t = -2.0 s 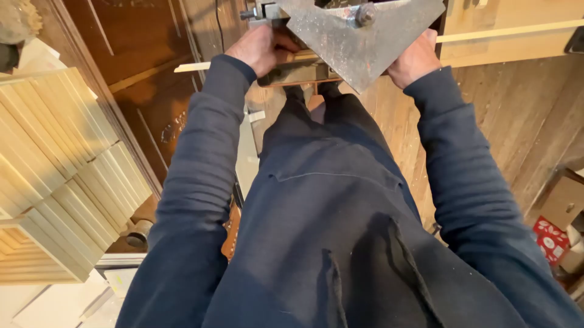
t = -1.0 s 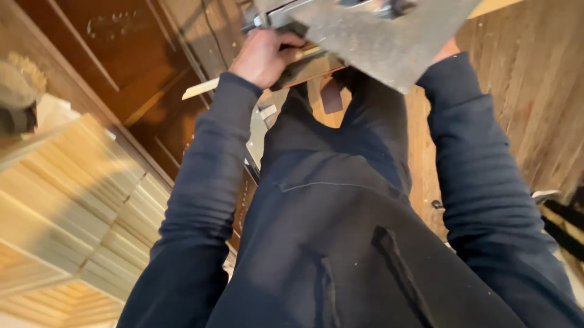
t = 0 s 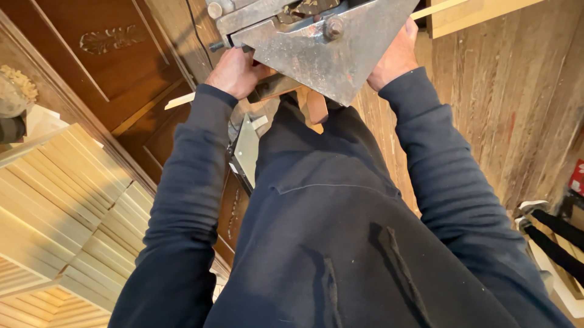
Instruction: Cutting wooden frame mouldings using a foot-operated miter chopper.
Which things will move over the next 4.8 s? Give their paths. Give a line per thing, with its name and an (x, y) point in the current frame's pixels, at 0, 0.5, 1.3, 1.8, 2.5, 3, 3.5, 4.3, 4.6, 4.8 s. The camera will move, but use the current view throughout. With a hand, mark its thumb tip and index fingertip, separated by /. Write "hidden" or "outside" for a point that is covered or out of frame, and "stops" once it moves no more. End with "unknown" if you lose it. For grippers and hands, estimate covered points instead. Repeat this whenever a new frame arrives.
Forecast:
short pale moulding strip: (245, 82) (245, 82) (246, 79) (244, 78) (245, 77) (244, 77) (244, 78) (233, 81) (229, 80) (230, 78)
long wooden moulding strip: (438, 8) (441, 9) (451, 8) (449, 5) (449, 5) (450, 3) (448, 3) hidden hidden hidden
left hand: (272, 69)/(269, 56) (273, 70)/(269, 55) (274, 69)/(270, 61) (274, 66)/(275, 51) (273, 67)/(273, 54) (271, 67)/(272, 51) (271, 66)/(269, 55) (265, 68)/(265, 59) stops
right hand: (357, 48)/(356, 30) (355, 47)/(356, 28) (336, 65)/(333, 39) (349, 51)/(337, 36) (339, 74)/(335, 51) (355, 48)/(363, 28) (364, 43)/(366, 26) (356, 46)/(358, 26) (351, 43)/(358, 29) (349, 43)/(344, 23)

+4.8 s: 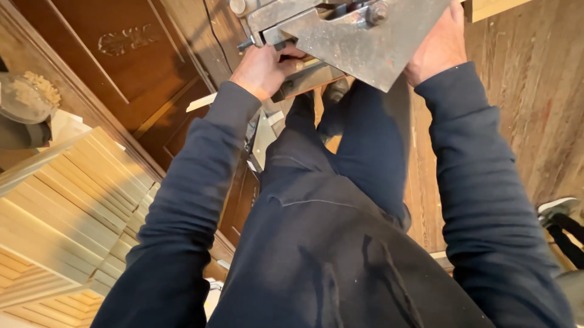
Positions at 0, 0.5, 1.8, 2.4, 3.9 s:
short pale moulding strip: (265, 78) (263, 76) (279, 80) (271, 76) (272, 77)
right hand: (394, 39)/(389, 18) (397, 38)/(391, 16) (396, 42)/(407, 19) (396, 39)/(395, 23) (397, 33)/(399, 23)

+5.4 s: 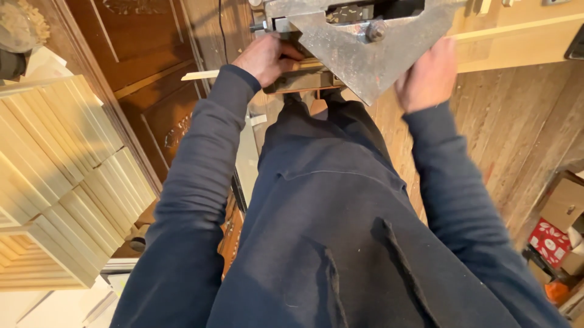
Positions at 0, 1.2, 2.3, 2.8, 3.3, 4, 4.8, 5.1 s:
short pale moulding strip: (266, 67) (267, 70) (267, 69) (259, 68) (258, 61) (240, 67) (237, 64) (246, 62)
long wooden moulding strip: (470, 36) (469, 40) (469, 40) (465, 37) (500, 31) (474, 49) (382, 72) (404, 66)
left hand: (294, 64)/(298, 57) (294, 67)/(295, 59) (294, 66)/(295, 57) (291, 62)/(295, 54) (287, 56)/(294, 48) (197, 87)/(190, 70) (185, 72)/(179, 63) (136, 97)/(131, 84)
right hand: (403, 58)/(405, 38) (341, 75)/(344, 85) (333, 69)/(334, 78) (305, 94)/(316, 51) (295, 86)/(313, 47) (303, 84)/(310, 45) (289, 95)/(296, 55) (296, 92)/(302, 52)

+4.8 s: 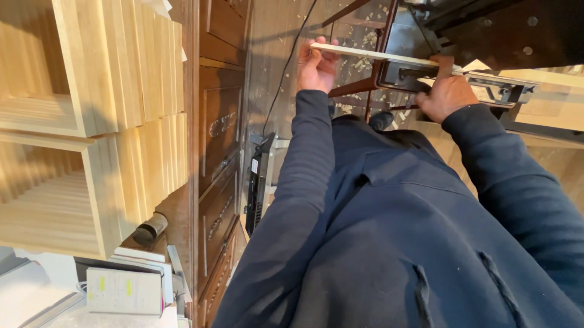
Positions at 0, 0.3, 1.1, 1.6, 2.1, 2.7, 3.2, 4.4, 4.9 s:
long wooden moulding strip: (547, 77) (565, 78) outside outside (563, 76) (548, 80) hidden (552, 75) (554, 76)
left hand: (314, 54)/(311, 45) (282, 54)/(284, 40) (411, 66)/(411, 61) (412, 67)/(410, 60) (409, 68)/(408, 62) (406, 68)/(401, 64) (413, 66)/(403, 65) stops
right hand: (420, 92)/(440, 58) (424, 93)/(444, 57) (408, 96)/(432, 62) (525, 108)/(519, 112) (525, 77)/(515, 73) (514, 80)/(506, 88) (517, 82)/(512, 89) (532, 71)/(517, 76) (533, 72)/(514, 79)

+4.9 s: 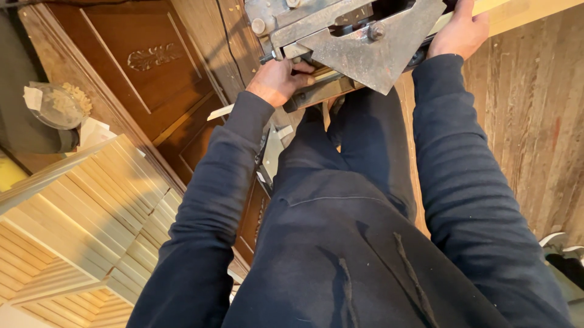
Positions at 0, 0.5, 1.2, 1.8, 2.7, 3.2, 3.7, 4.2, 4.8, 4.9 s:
short pale moulding strip: (276, 91) (276, 91) (277, 95) (256, 98) (320, 128) (405, 162) (410, 165) (409, 165) (415, 163) (418, 161)
long wooden moulding strip: (484, 5) (484, 3) (480, 9) (516, 9) (571, 8) stops
short yellowish moulding strip: hidden hidden hidden (257, 95) (325, 128) (397, 160) (405, 160) (405, 159) (411, 157) (413, 155)
left hand: (310, 80)/(308, 70) (309, 80)/(308, 71) (310, 81)/(308, 71) (283, 89)/(285, 79) (308, 108)/(325, 104) (403, 142)/(410, 144) (409, 166)/(418, 153) (404, 174)/(410, 158) (410, 172)/(415, 157) (414, 172)/(420, 157)
right hand: outside/(458, 3) outside/(458, 2) outside/(459, 2) outside/(468, 0) (501, 4)/(490, 12) (436, 135)/(428, 126) (448, 123)/(440, 119) (458, 122)/(444, 112) (461, 118)/(450, 109) (465, 114)/(453, 106)

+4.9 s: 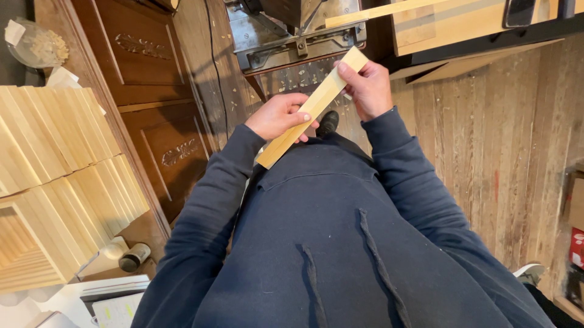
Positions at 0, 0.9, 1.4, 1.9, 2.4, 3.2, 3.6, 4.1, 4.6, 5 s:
short pale moulding strip: (315, 110) (364, 94) (331, 101) (361, 99) (369, 92) (449, 40) (449, 57) (369, 65) (349, 118) (353, 119)
short yellowish moulding strip: (313, 108) (354, 94) (329, 96) (354, 93) (361, 84) (439, 27) (433, 33) (433, 33) hidden hidden
left hand: (309, 114)/(317, 109) (326, 115)/(335, 113) (308, 123)/(313, 113) (306, 112)/(309, 98) (311, 109)/(316, 107) (340, 74)/(335, 64) (360, 56)/(358, 49) (331, 90)/(331, 85) (312, 124)/(312, 118) (315, 122)/(313, 118)
right hand: (344, 66)/(338, 65) (459, 42)/(441, 42) (346, 100)/(328, 102) (353, 92)/(344, 79) (360, 84)/(351, 78) (443, 28)/(439, 31) (441, 53)/(426, 63) (356, 65)/(333, 79) (322, 123)/(314, 114) (325, 124)/(316, 115)

